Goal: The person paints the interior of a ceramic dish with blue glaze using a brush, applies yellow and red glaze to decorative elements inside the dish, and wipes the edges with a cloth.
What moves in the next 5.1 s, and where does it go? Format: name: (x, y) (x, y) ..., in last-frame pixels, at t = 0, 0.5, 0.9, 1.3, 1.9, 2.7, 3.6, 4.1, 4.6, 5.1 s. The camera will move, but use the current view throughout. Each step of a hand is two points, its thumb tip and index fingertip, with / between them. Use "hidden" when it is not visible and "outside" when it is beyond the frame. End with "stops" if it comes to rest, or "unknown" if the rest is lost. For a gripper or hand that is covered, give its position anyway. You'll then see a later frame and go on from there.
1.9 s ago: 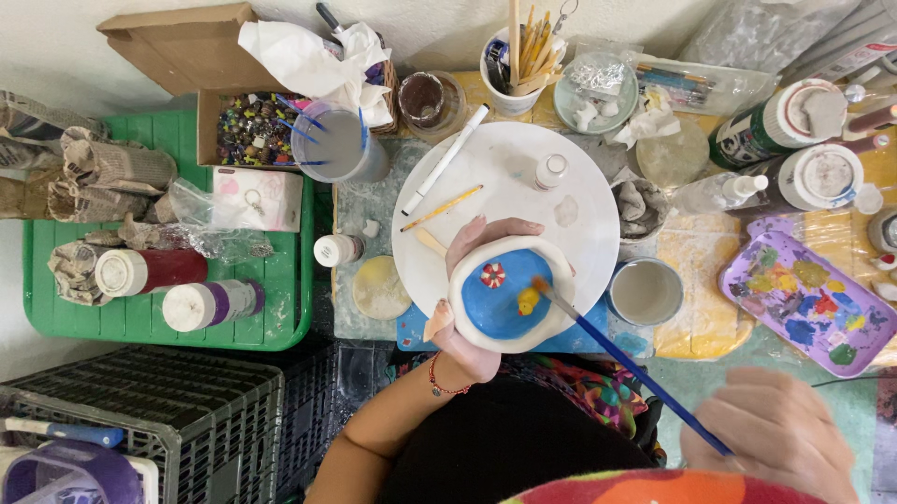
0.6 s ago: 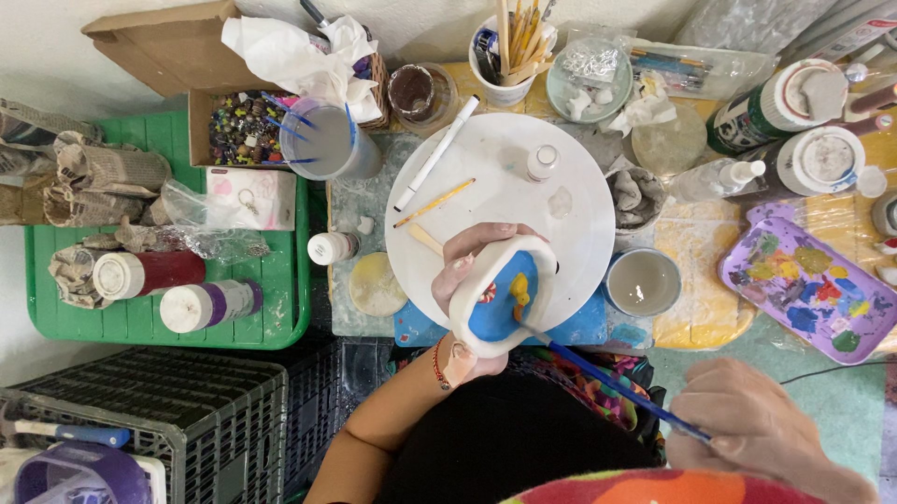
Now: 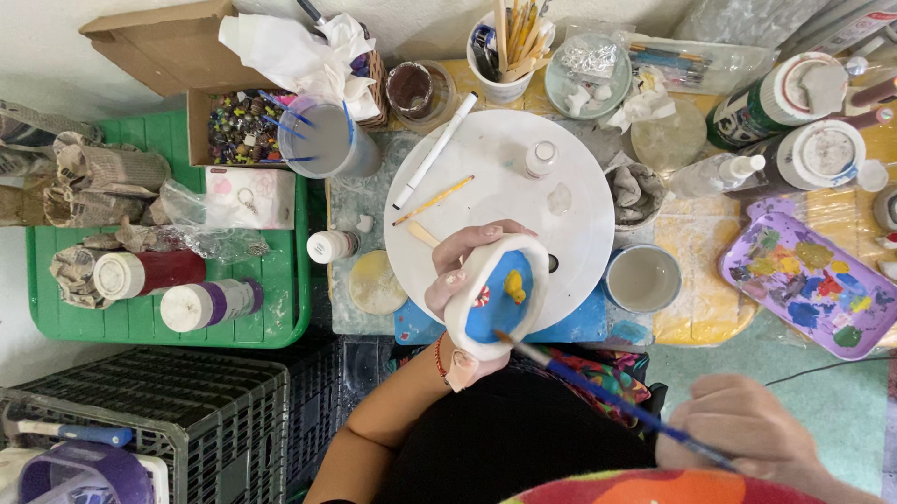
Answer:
white ceramic dish with blue interior: (498, 295) (495, 293) (492, 297) (503, 276) (524, 286) (523, 294) (524, 295) (522, 293) (518, 298) (491, 322)
blue-handled flat paintbrush: (617, 402) (617, 386) (604, 382) (698, 384) (717, 372) (611, 401) (696, 377) (678, 373) (749, 392) (737, 306)
left hand: (473, 353)/(462, 278) (463, 365)/(458, 281) (480, 368)/(454, 281) (434, 276)/(495, 222) (460, 269)/(522, 229) (464, 299)/(519, 241) (459, 291)/(527, 244) (457, 289)/(523, 246) (454, 268)/(532, 251) (431, 278)/(520, 277)
right hand: (697, 466)/(693, 453) (652, 436)/(682, 449) (626, 453)/(669, 452) (877, 478)/(802, 427) outside/(829, 381) (653, 477)/(679, 457) (800, 452)/(769, 408) (728, 429)/(762, 414) (833, 446)/(816, 416) outside/(822, 319)

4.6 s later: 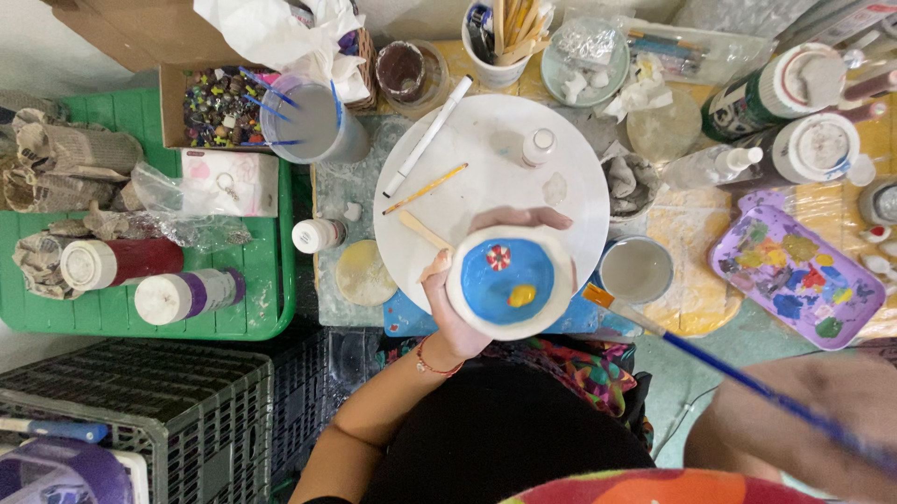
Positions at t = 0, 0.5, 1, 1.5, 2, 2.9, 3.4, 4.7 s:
white ceramic dish with blue interior: (509, 281) (481, 306) (425, 307) (380, 290) (393, 282) (401, 287) (405, 292) (463, 285)
blue-handled flat paintbrush: (729, 371) (720, 289) (349, 102) (272, 108) (318, 57) (309, 86) (780, 75) hidden
left hand: (443, 251)/(523, 234) (419, 262)/(510, 260) (367, 275)/(435, 257) (328, 269)/(386, 242) (342, 264)/(396, 237) (348, 264)/(406, 237) (352, 269)/(418, 246) (402, 284)/(467, 235)
right hand: (808, 421)/(791, 393) (871, 295)/(800, 301) (369, 85)/(390, 84) (274, 160)/(263, 131) outside (323, 85)/(318, 88) outside/(873, 96) (875, 291)/(838, 265)

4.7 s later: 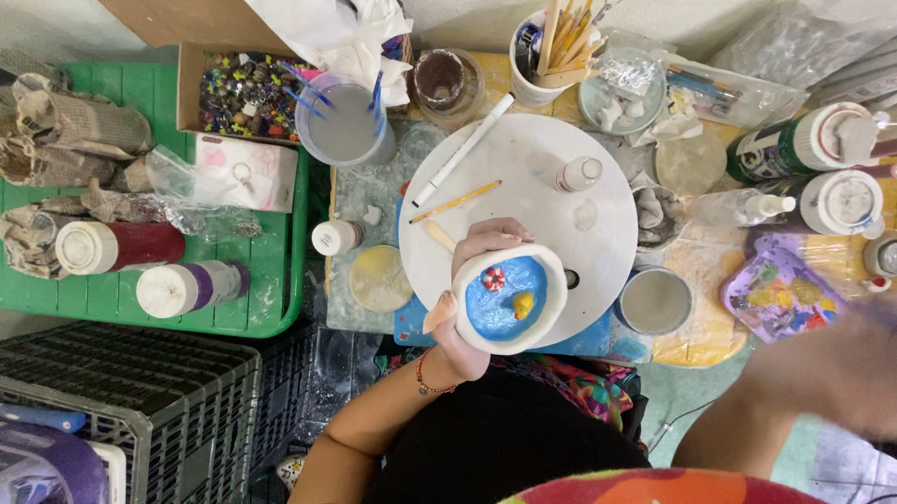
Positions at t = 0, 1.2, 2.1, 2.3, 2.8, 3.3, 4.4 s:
white ceramic dish with blue interior: (507, 298) (518, 305) (523, 301) (526, 300) (524, 294) (518, 300) (501, 305)
blue-handled flat paintbrush: hidden (603, 394) (609, 403) (609, 405) (650, 407) (661, 379) (608, 396)
left hand: (448, 293)/(512, 248) (478, 357)/(509, 261) (544, 326)/(519, 259) (560, 324)/(520, 260) (505, 314)/(516, 252) (491, 337)/(496, 257) (500, 385)/(447, 322)
right hand: (891, 335)/(856, 307) (633, 438)/(654, 442) (645, 426)/(674, 444) (635, 428)/(676, 445) (813, 457)/(803, 406) (792, 444)/(759, 398) (609, 403)/(626, 430)

